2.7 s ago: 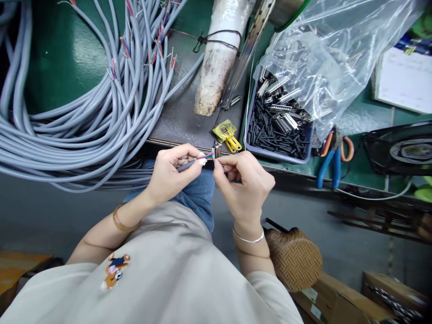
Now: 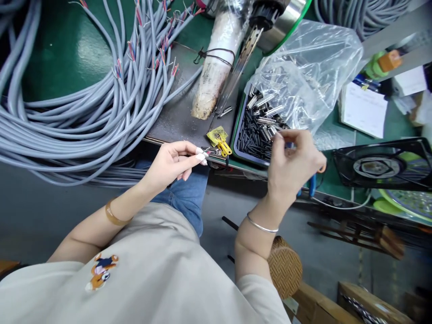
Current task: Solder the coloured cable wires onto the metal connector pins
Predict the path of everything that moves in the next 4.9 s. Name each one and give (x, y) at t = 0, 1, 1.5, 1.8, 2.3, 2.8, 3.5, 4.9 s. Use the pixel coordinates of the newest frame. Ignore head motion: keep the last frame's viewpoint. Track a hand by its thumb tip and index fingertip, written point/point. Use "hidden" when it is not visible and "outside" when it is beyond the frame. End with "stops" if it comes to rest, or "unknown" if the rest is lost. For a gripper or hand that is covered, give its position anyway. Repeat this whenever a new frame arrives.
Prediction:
grey cable with soldered metal connector: (205, 155) (208, 160) (203, 160) (199, 161) (203, 156) (202, 154) (202, 141) (208, 128)
thin silver solder wire: hidden (225, 121) (230, 121) (224, 128) (231, 125) (234, 124) (232, 121) (228, 120)
left hand: (247, 159)/(238, 158) (245, 167)/(245, 169) (242, 166)/(243, 169) (239, 172)/(240, 156) (247, 164)/(241, 163) (247, 162)/(238, 161) (239, 148)/(235, 152) (239, 137)/(237, 141)
right hand: (312, 136)/(307, 136) (255, 156)/(253, 162) (251, 159)/(248, 163) (244, 164)/(241, 160) (256, 164)/(253, 153) (267, 161)/(265, 159) (248, 154)/(246, 154) (248, 142)/(249, 144)

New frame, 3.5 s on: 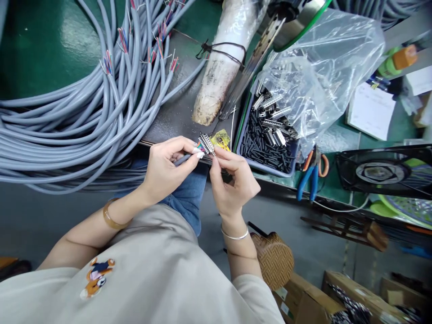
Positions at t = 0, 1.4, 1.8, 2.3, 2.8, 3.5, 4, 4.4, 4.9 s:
grey cable with soldered metal connector: (199, 150) (205, 136) (207, 133) (202, 144) (197, 162) (162, 182) (139, 194) hidden hidden
grey cable with coloured wire ends: hidden hidden hidden hidden hidden hidden (146, 70) (179, 180) (201, 172)
thin silver solder wire: (233, 124) (228, 124) (227, 126) (226, 129) (224, 133) hidden hidden hidden (232, 131)
left hand: (240, 155)/(235, 158) (240, 143)/(238, 148) (241, 140)/(241, 146) (237, 149)/(237, 154) (240, 159)/(235, 165) (226, 192)/(227, 195) (208, 106)/(198, 96) (224, 185)/(219, 185) (255, 178)/(242, 178)
right hand: (249, 161)/(247, 162) (250, 148)/(251, 151) (249, 143)/(252, 146) (246, 156)/(248, 162) (250, 159)/(251, 165) unknown

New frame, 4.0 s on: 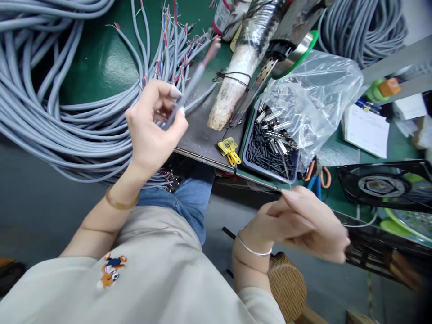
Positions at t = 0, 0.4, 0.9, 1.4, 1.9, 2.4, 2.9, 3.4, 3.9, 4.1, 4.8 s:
grey cable with coloured wire ends: (191, 86) (198, 174) (220, 166) (218, 164) (214, 161) (214, 160) (213, 159) (212, 161) (217, 165) (217, 165) (209, 161)
thin silver solder wire: hidden hidden (248, 134) (240, 132) (240, 131) (247, 131) (243, 132) (240, 134) stops
left hand: (232, 113)/(224, 106) (238, 181)/(232, 183) (268, 172)/(254, 175) (263, 173)/(250, 172) (260, 163)/(248, 170) (259, 164)/(244, 165) (261, 162)/(243, 164) (260, 163)/(247, 164) (256, 169)/(254, 171) (256, 171)/(254, 169) (250, 163)/(243, 175)
right hand: (314, 200)/(290, 185) (309, 179)/(295, 174) (280, 168)/(271, 166) (258, 166)/(256, 168) (260, 164)/(254, 161) (261, 165)/(261, 152) (259, 166)/(259, 154) (245, 175)/(245, 178) (258, 166)/(256, 169) (261, 167)/(258, 168) (261, 162)/(257, 159)

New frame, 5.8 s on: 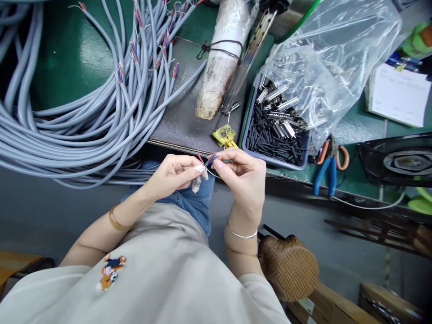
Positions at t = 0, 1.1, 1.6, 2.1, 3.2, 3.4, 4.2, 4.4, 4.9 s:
grey cable with coloured wire ends: (203, 167) (207, 185) (207, 186) (207, 179) (207, 172) (205, 169) (207, 165) stops
left hand: (246, 170)/(243, 179) (246, 191)/(249, 190) (247, 190)/(248, 190) (249, 183)/(243, 189) (254, 176)/(244, 184) (252, 172)/(242, 179) (250, 166)/(248, 166) (248, 165)/(247, 168) (248, 166)/(251, 171)
right hand: (249, 160)/(246, 162) (253, 184)/(246, 182) (253, 182)/(247, 179) (249, 172)/(248, 175) (251, 164)/(250, 168) (252, 162)/(250, 166) stops

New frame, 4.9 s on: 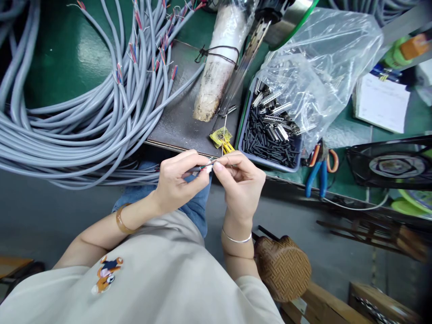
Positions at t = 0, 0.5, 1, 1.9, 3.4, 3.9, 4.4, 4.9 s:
grey cable with coloured wire ends: (205, 167) (203, 167) (200, 167) (234, 225) (199, 159) (199, 161) (201, 160) (197, 155)
metal multi-pin connector: hidden hidden hidden hidden (243, 140) (235, 148) (231, 148) (229, 150)
thin silver solder wire: (225, 127) (230, 122) (237, 125) (248, 125) (233, 111) (234, 106) (233, 106) (233, 115)
left hand: (245, 168)/(248, 172) (248, 170)/(242, 174) (243, 170)/(240, 174) (271, 208)/(274, 225) (247, 162)/(240, 166) (247, 165)/(241, 169) (248, 164)/(240, 168) (243, 155)/(238, 159)
right hand: (250, 162)/(249, 166) (242, 166)/(248, 171) (283, 158)/(272, 168) (314, 159)/(323, 147) (303, 148)/(316, 157) (286, 160)/(292, 171) (277, 162)/(278, 173) (272, 160)/(276, 163)

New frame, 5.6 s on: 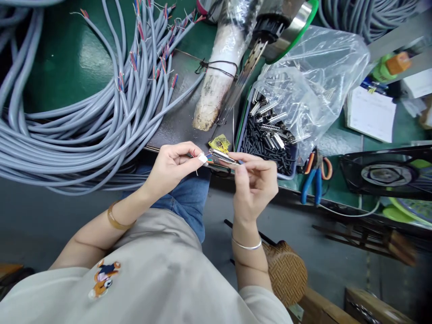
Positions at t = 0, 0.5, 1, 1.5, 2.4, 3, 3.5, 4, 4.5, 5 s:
grey cable with coloured wire ends: (204, 159) (208, 153) (208, 149) (210, 148) (207, 149) (208, 148) (207, 152) (209, 148) (208, 151) (205, 147)
metal multi-pin connector: (223, 157) (219, 149) (219, 145) (222, 145) (217, 145) (221, 146) (214, 146) (219, 143) (213, 144) (214, 141)
left hand: (246, 160)/(242, 167) (248, 154)/(243, 160) (247, 150)/(240, 158) (247, 150)/(240, 157) (245, 151)/(238, 158) (243, 151)/(240, 157) (246, 153)/(242, 160) (243, 150)/(241, 157) (247, 153)/(242, 158) (242, 149)/(238, 156)
right hand: (273, 165)/(275, 166) (263, 159)/(265, 163) (261, 156)/(262, 160) (259, 155)/(261, 160) (258, 155)/(260, 160) (256, 154)/(258, 159) (256, 155)/(259, 158) (253, 151)/(257, 154) (254, 154)/(256, 157) (251, 152)/(254, 154)

